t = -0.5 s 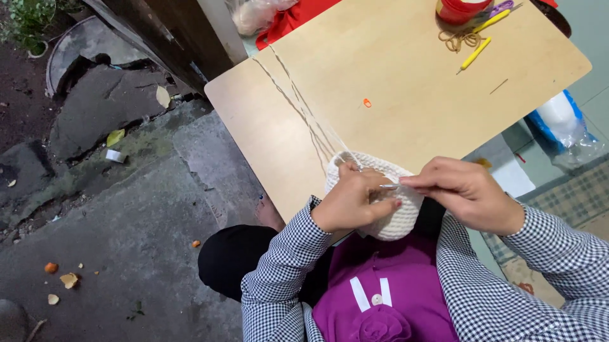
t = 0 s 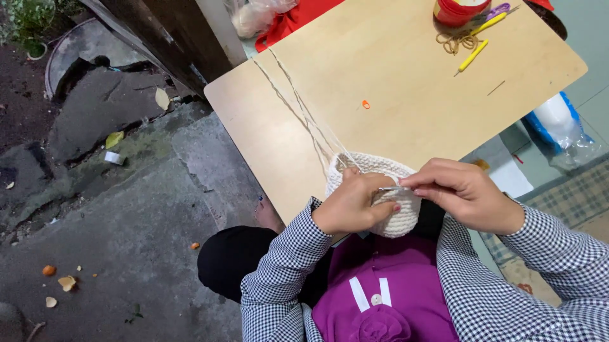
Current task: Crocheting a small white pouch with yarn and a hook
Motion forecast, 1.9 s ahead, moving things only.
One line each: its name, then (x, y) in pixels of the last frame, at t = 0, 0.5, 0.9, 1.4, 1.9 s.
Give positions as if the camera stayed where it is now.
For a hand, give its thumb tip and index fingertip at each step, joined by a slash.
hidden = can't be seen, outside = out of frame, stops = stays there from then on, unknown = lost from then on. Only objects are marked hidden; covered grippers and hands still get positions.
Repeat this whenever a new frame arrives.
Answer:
white crocheted pouch with trailing yarn: (379, 195) (377, 196) (377, 193) (364, 180) (358, 168)
pink-handled crochet hook: (402, 187) (404, 191) (418, 188) (421, 185) (400, 180)
left hand: (397, 207)/(397, 198) (398, 210)/(409, 192) (388, 198)/(400, 165) (382, 190)/(397, 165) (389, 189)/(380, 183)
right hand: (418, 192)/(401, 184) (420, 197)/(400, 188) (439, 188)/(404, 188) (425, 188)/(398, 177) (402, 184)/(410, 171)

